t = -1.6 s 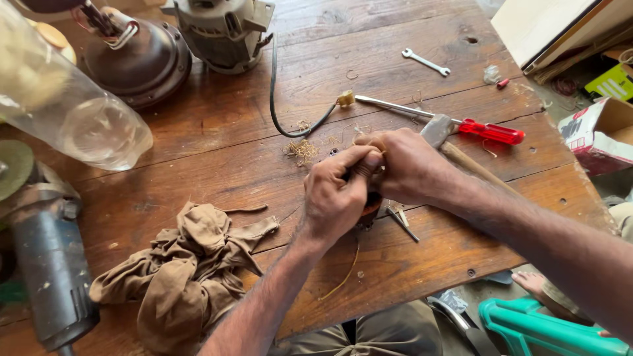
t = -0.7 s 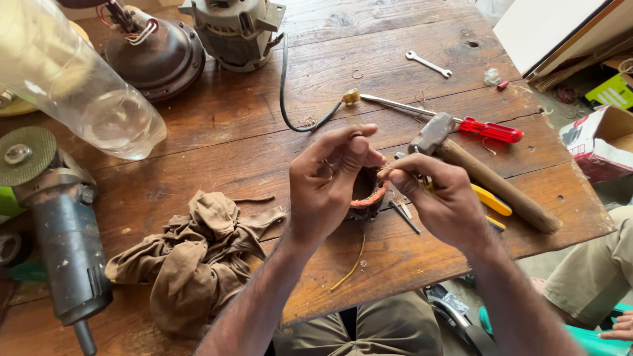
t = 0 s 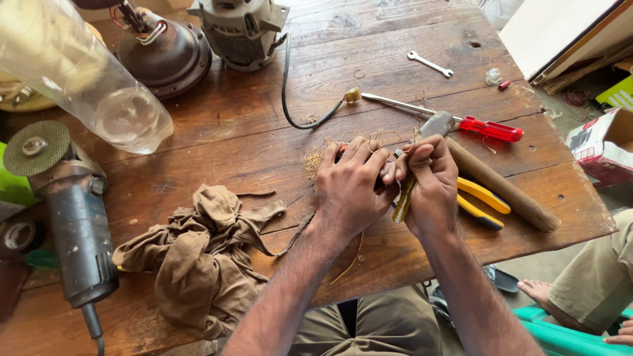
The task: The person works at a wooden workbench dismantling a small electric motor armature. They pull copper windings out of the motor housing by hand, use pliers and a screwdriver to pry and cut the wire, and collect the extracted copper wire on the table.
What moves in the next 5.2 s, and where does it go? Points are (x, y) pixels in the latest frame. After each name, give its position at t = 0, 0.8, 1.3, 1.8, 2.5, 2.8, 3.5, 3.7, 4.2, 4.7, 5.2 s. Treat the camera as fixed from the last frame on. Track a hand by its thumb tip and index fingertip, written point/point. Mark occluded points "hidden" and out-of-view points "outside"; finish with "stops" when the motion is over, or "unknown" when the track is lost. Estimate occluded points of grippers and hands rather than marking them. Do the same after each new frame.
motor stator with copper windings: (352, 166) (347, 164) (366, 183) (358, 169) (371, 186) (358, 179) (361, 176) (347, 170) (344, 170) (346, 169) (347, 175)
small yellow screwdriver: (405, 196) hidden hidden hidden hidden (448, 207) (428, 196) (418, 223) (410, 250) (407, 261) (440, 232)
thin strand of winding wire: (394, 143) (374, 136) (363, 132) (381, 144) (402, 160) (412, 168) (429, 155) (405, 183) (401, 206) (405, 215) hidden
left hand: (391, 181)/(383, 153) (390, 168)/(386, 156) (358, 139)/(371, 139) (386, 161)/(386, 156) (373, 141)/(390, 156) (429, 187)/(393, 104) (389, 188)/(389, 162) (392, 184)/(382, 167) (398, 174)/(387, 169) (401, 178)/(389, 174) (400, 184)/(396, 172)
right hand: (427, 146)/(411, 151) (420, 152)/(403, 145) (364, 174)/(366, 149) (375, 177)/(373, 156) (378, 195)/(383, 159) (451, 153)/(430, 161) (454, 139)/(438, 150) (451, 153)/(424, 166) (436, 184)/(423, 194) (438, 198)/(431, 209) (453, 171)/(442, 148)

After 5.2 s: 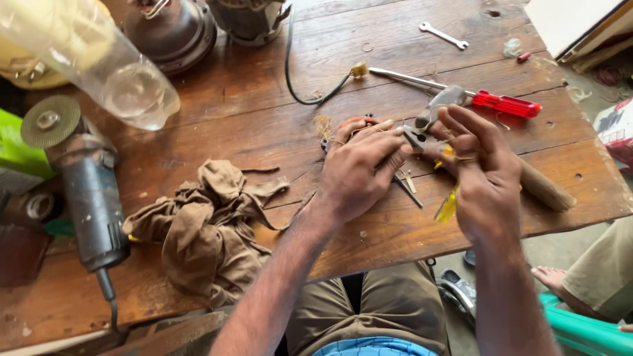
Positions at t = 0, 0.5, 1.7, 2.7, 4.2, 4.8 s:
motor stator with copper windings: (356, 143) (377, 160) (365, 156) (369, 156) (360, 159) (347, 157)
small yellow screwdriver: (449, 201) (462, 167) (411, 201) (400, 182) (438, 157) (431, 159)
thin strand of winding wire: hidden hidden (372, 133) (384, 150) hidden (392, 133)
left hand: (409, 152)/(406, 140) (382, 104)/(392, 114) (368, 102)/(355, 114) (386, 165)/(379, 117) (401, 123)/(385, 124) (396, 123)/(388, 131)
right hand: (466, 138)/(455, 114) (443, 155)/(453, 111) (397, 199)/(400, 174) (393, 183)/(394, 159) (427, 145)/(432, 137) (417, 147)/(422, 140)

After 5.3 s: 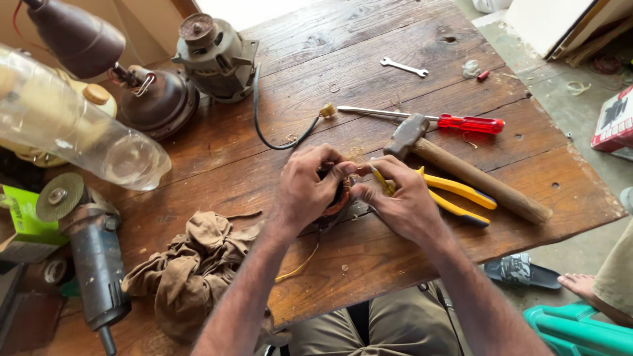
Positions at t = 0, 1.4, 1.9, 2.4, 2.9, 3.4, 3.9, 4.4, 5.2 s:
motor stator with copper windings: (333, 194) (329, 187) (330, 185) (327, 191) (340, 197) (337, 200) (342, 198) (311, 187) (313, 188)
small yellow screwdriver: (382, 181) (386, 170) (395, 162) (418, 139) (389, 185) (379, 189) (382, 188) (385, 164) (372, 170)
thin strand of winding wire: hidden hidden hidden (355, 170) (355, 151) (353, 150) (348, 151) hidden hidden
left hand: (354, 166)/(341, 165) (359, 173)/(342, 158) (361, 170)/(353, 165) (355, 174)/(356, 174) (352, 150)/(360, 146) (357, 151)/(357, 149) (349, 149)/(354, 145) (364, 156)/(373, 144) (353, 148)/(358, 144)
right hand: (351, 191)/(356, 170) (379, 156)/(368, 163) (380, 153)/(378, 154) (400, 135)/(382, 143) (362, 194)/(368, 176) (360, 196)/(366, 187) (365, 191)/(369, 181) (363, 169)/(367, 170) (358, 161)/(369, 168)

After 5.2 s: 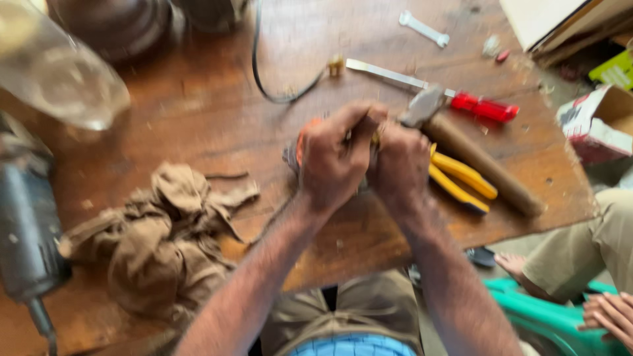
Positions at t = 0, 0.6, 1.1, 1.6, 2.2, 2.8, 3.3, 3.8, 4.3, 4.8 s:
motor stator with copper windings: (318, 153) (339, 170) (327, 167) (327, 164) (339, 177) (338, 171) (341, 177) (327, 169) (327, 169) (331, 157)
small yellow screwdriver: (377, 140) (385, 141) (388, 160) (358, 119) hidden hidden hidden (427, 158) (404, 155) (384, 159)
thin strand of winding wire: hidden (320, 106) (321, 141) (291, 86) (319, 115) (322, 119) (331, 124) (323, 148) (275, 137) (337, 162)
left hand: (375, 113)/(379, 109) (321, 104)/(339, 101) (279, 79)/(304, 85) (290, 71)/(311, 71) (314, 103)/(325, 103) (317, 105)/(322, 95) (325, 111)/(332, 104) (296, 82)/(312, 95) (210, 101)/(204, 82) (353, 171)/(333, 158)
right hand: (364, 129)/(373, 138) (347, 149)/(364, 133) (353, 168)/(365, 153) (337, 160)/(345, 121) (348, 160)/(339, 142) (334, 165)/(320, 129) (334, 148)/(337, 134) (406, 152)/(403, 137) (361, 166)/(360, 167) (358, 168)/(362, 164)

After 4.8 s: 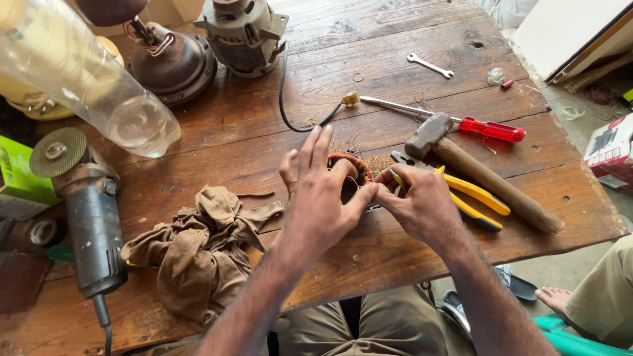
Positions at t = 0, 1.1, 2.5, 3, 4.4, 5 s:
small yellow screwdriver: (399, 180) (393, 190) (407, 205) (391, 205) (384, 198) (379, 188)
left hand: (369, 191)/(351, 180) (356, 185)/(347, 184) (358, 189)/(354, 189) (358, 196)/(356, 191) (376, 197)/(362, 161) (375, 196)/(363, 157)
right hand: (375, 189)/(379, 186) (374, 191)/(377, 176) (375, 190)/(378, 192) (392, 216)/(387, 198) (391, 208)/(382, 195) (384, 213)/(379, 189)

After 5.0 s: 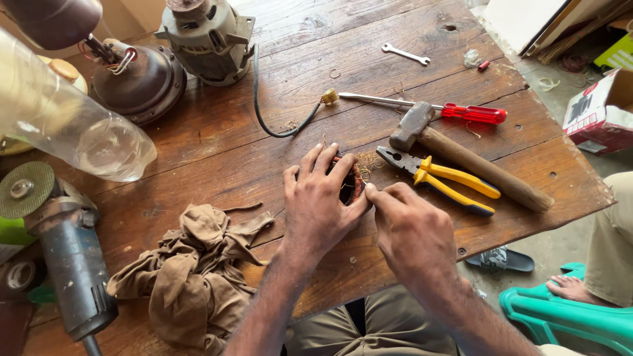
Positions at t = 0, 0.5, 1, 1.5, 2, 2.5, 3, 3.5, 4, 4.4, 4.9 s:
motor stator with copper windings: (344, 182) (343, 181) (341, 180) (343, 181) (334, 178) (338, 180) (328, 184) (329, 183) (337, 184) (339, 188) (327, 188)
small yellow screwdriver: (368, 186) (386, 197) (372, 174) (420, 172) (431, 178) (441, 184) (441, 185) (432, 194) (431, 188) (605, 193) (390, 166)
thin strand of winding wire: hidden hidden hidden hidden hidden hidden hidden (332, 183) (345, 178) (328, 149) hidden
left hand: (365, 193)/(349, 156) (367, 185)/(346, 155) (364, 184)/(343, 152) (364, 186)/(355, 158) (364, 182)/(360, 178) (362, 181)/(357, 176) (357, 179)/(349, 173) (354, 184)/(325, 179) (328, 159)/(331, 165) (314, 141)/(329, 152) (384, 155)/(372, 131)
right hand: (376, 211)/(369, 187) (375, 197)/(371, 177) (380, 186)/(373, 169) (401, 160)/(402, 143) (481, 163)/(487, 146) (429, 179)/(437, 163) (432, 179)/(438, 163) (415, 184)/(422, 169) (422, 181)/(428, 167) (545, 168)/(544, 149) (366, 157)/(359, 159)

